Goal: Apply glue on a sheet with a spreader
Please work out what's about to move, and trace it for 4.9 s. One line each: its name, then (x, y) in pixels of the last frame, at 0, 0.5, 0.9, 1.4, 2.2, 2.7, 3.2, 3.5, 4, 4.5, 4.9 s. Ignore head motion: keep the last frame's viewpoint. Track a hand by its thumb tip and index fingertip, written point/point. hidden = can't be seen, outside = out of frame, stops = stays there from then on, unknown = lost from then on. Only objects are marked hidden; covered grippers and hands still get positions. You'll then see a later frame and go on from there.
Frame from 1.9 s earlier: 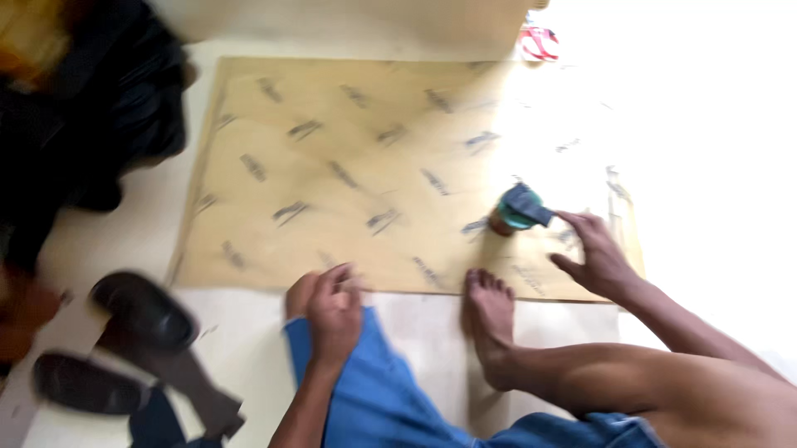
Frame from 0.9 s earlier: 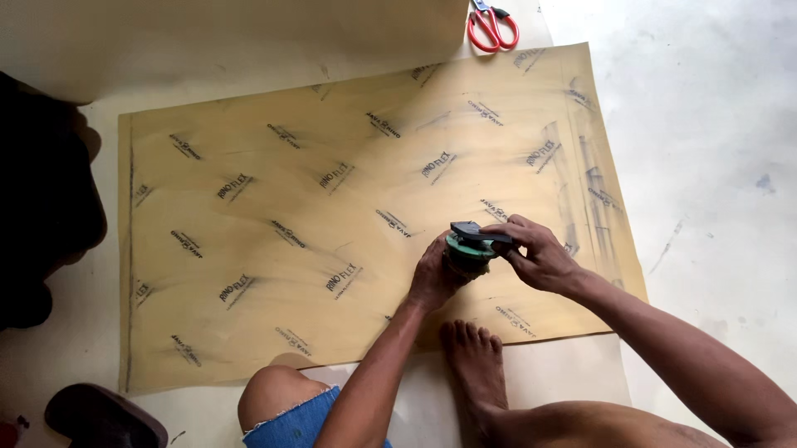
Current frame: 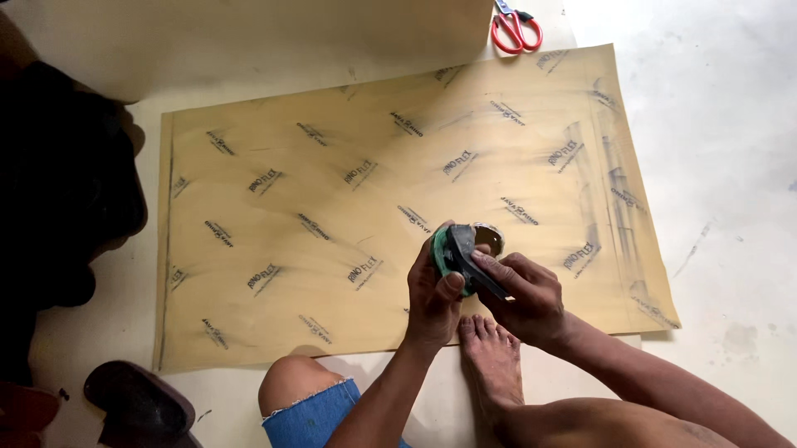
small glue can: (484, 244) (484, 244) (484, 244) (484, 244) (491, 169) (498, 157) stops
round green lid: (448, 259) (223, 372) (267, 446) outside hidden hidden hidden hidden hidden hidden hidden
flat black spreader: (473, 261) (549, 223) (533, 233) (533, 230) (556, 150) (601, 134) (531, 130) (512, 142) (532, 113) (536, 108) (538, 176)
left hand: (455, 276)/(451, 224) (261, 360)/(224, 343) (265, 442)/(250, 435) (402, 299)/(380, 271) (510, 189)/(476, 149) (446, 207)/(429, 182) (429, 224)/(418, 202) (447, 212)/(427, 189) (463, 203)/(450, 165) (400, 247)/(392, 221) (371, 206)/(368, 195)
right hand: (482, 274)/(482, 256) (555, 225)/(568, 177) (534, 238)/(533, 235) (540, 237)/(549, 199) (558, 156)/(561, 155) (594, 141)/(588, 156) (531, 138)/(528, 129) (512, 149)/(513, 142) (530, 119)/(539, 119) (536, 110)/(543, 116) (539, 171)/(559, 176)

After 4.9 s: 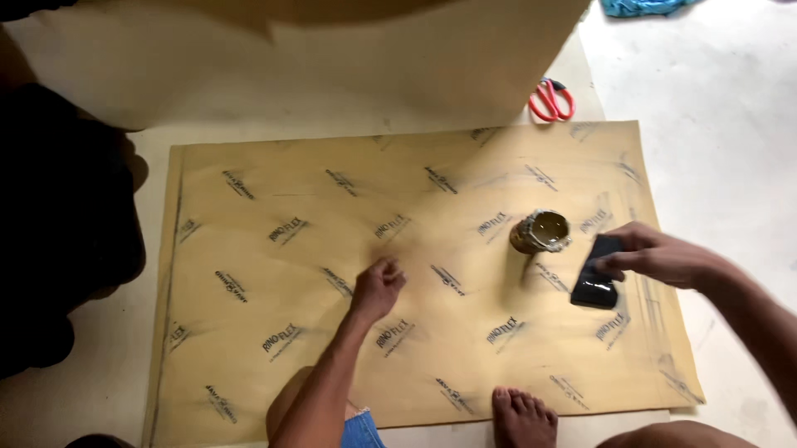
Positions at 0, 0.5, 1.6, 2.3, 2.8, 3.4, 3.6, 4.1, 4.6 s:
flat black spreader: (599, 273) (422, 145) (398, 135) (385, 155) (354, 144) (322, 141) (299, 145) (284, 151) (260, 153)
large tan printed sheet: (417, 271) (417, 271) (414, 259) (411, 256) (406, 250) (392, 246) (386, 240) stops
left hand: (406, 274)/(399, 259) (339, 153)/(329, 130) (290, 144)/(286, 142) (238, 146)/(231, 147) (207, 148)/(201, 148) (172, 140)/(167, 142) (178, 140)/(163, 143) (172, 151)/(165, 155) (156, 159)/(159, 159)
right hand: (594, 263)/(615, 270) (421, 151)/(425, 148) (395, 131)/(398, 137) (377, 150)/(383, 158) (347, 140)/(352, 148) (316, 141)/(323, 146) (296, 143)/(303, 156) (275, 150)/(286, 159) (252, 149)/(261, 161)

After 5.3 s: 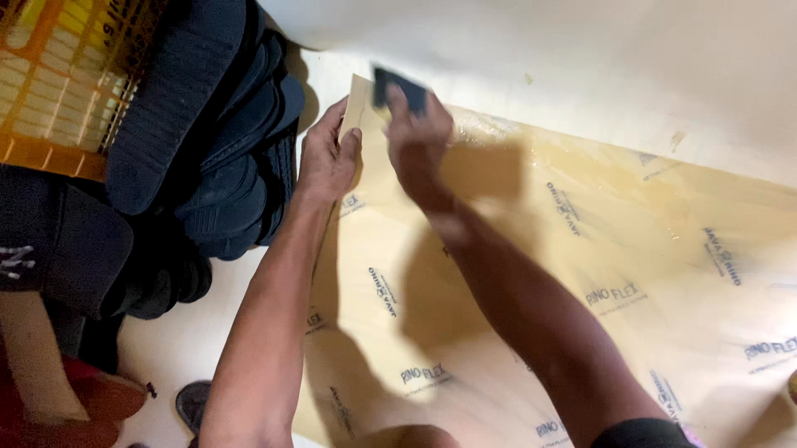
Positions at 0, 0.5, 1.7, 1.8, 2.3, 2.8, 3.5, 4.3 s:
flat black spreader: (398, 91) (396, 101) (381, 100) (356, 106) (352, 154) (426, 118) (320, 211) (306, 262)
left hand: (355, 130)/(359, 95) (348, 136)/(354, 106) (340, 183)/(336, 162) (342, 185)/(338, 167) (337, 214)/(326, 204) (347, 236)/(320, 228) (350, 241)/(315, 233) (346, 307)/(298, 309)
right hand: (400, 91)/(403, 113) (403, 102)/(405, 116) (382, 94)/(394, 98) (360, 101)/(367, 104) (355, 135)/(361, 142) (411, 120)/(408, 122) (322, 198)/(325, 199) (328, 248)/(322, 249)

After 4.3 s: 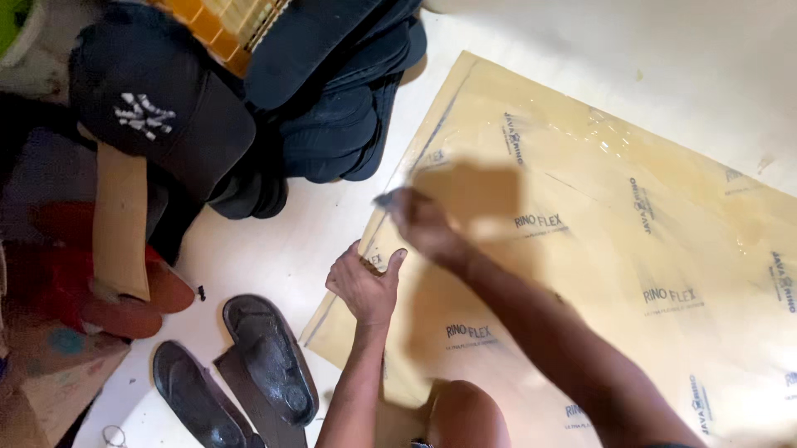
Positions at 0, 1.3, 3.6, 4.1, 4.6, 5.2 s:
flat black spreader: (389, 200) (455, 271) outside outside (484, 232) (453, 190)
large tan printed sheet: (658, 333) (666, 347) (701, 404) (701, 404) (649, 344) (634, 313)
left hand: (406, 257)/(361, 248) (356, 272)/(351, 260) unknown
right hand: (412, 192)/(406, 192) (465, 271)/(458, 265) outside outside (492, 242)/(484, 237) (458, 192)/(456, 192)

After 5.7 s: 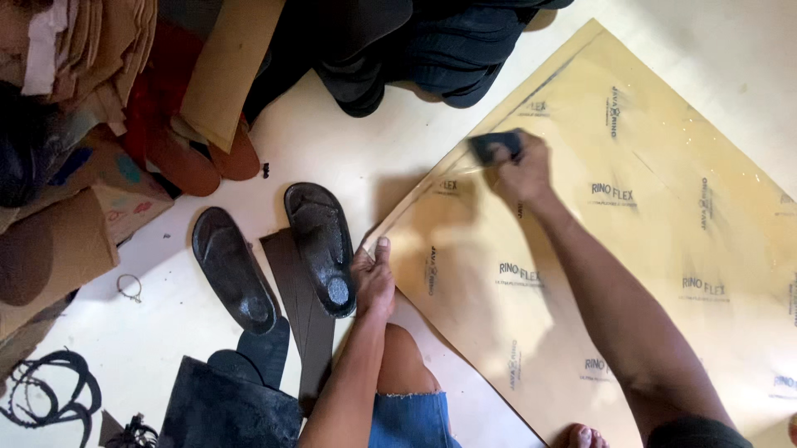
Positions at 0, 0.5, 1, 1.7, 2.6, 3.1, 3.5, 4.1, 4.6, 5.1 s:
flat black spreader: (494, 147) (441, 175) (403, 193) (461, 168) (634, 52) (492, 155) (408, 231) (529, 156) (563, 106) (419, 237)
left hand: (378, 248)/(374, 237) (379, 248)/(379, 236) (387, 246)/(381, 230) (399, 265)/(382, 248) (428, 304)/(427, 301) (429, 308)/(427, 303) (423, 294)/(419, 282) (429, 296)/(423, 288) (441, 312)/(431, 305) (432, 313)/(415, 296)
right hand: (484, 146)/(480, 146) (435, 182)/(431, 185) (404, 195)/(404, 196) (475, 167)/(465, 171) (643, 51)/(640, 59) (502, 158)/(487, 154) (415, 230)/(413, 225) (527, 157)/(526, 161) (579, 110)/(558, 103) (428, 237)/(424, 230)

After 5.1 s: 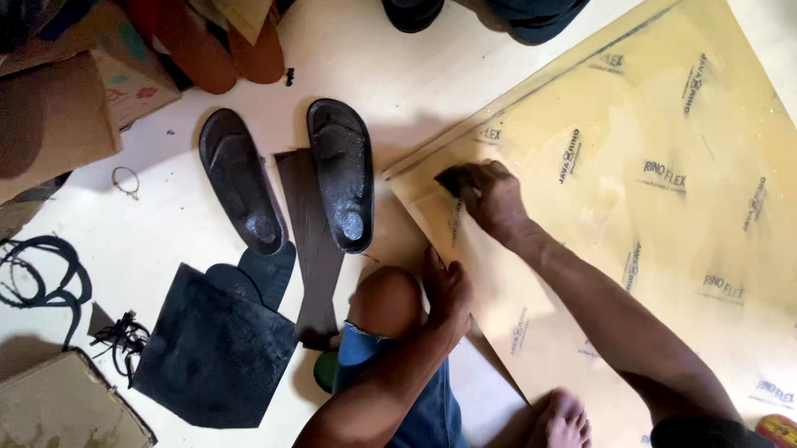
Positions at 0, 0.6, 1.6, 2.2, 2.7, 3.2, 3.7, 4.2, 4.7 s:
flat black spreader: (453, 180) (610, 134) (465, 198) (654, 128) (665, 107) (580, 150) (451, 241) (449, 232) (471, 232)
large tan printed sheet: (679, 292) (704, 297) (694, 301) (735, 309) (719, 297) (709, 306) (688, 311) (691, 316) (695, 319)
left hand: (455, 262)/(438, 242) (473, 258)/(433, 249) (465, 271)/(461, 256) (475, 282)/(468, 265) (482, 281)/(461, 264) (488, 278)/(459, 266) (475, 296)/(450, 260) (487, 301)/(453, 274) (491, 300)/(464, 275)
right hand: (463, 182)/(461, 175) (606, 132)/(601, 151) (474, 200)/(472, 195) (655, 125)/(653, 135) (680, 122)/(656, 102) (561, 172)/(564, 173) (450, 237)/(445, 228) (453, 241)/(436, 242) (470, 237)/(461, 233)

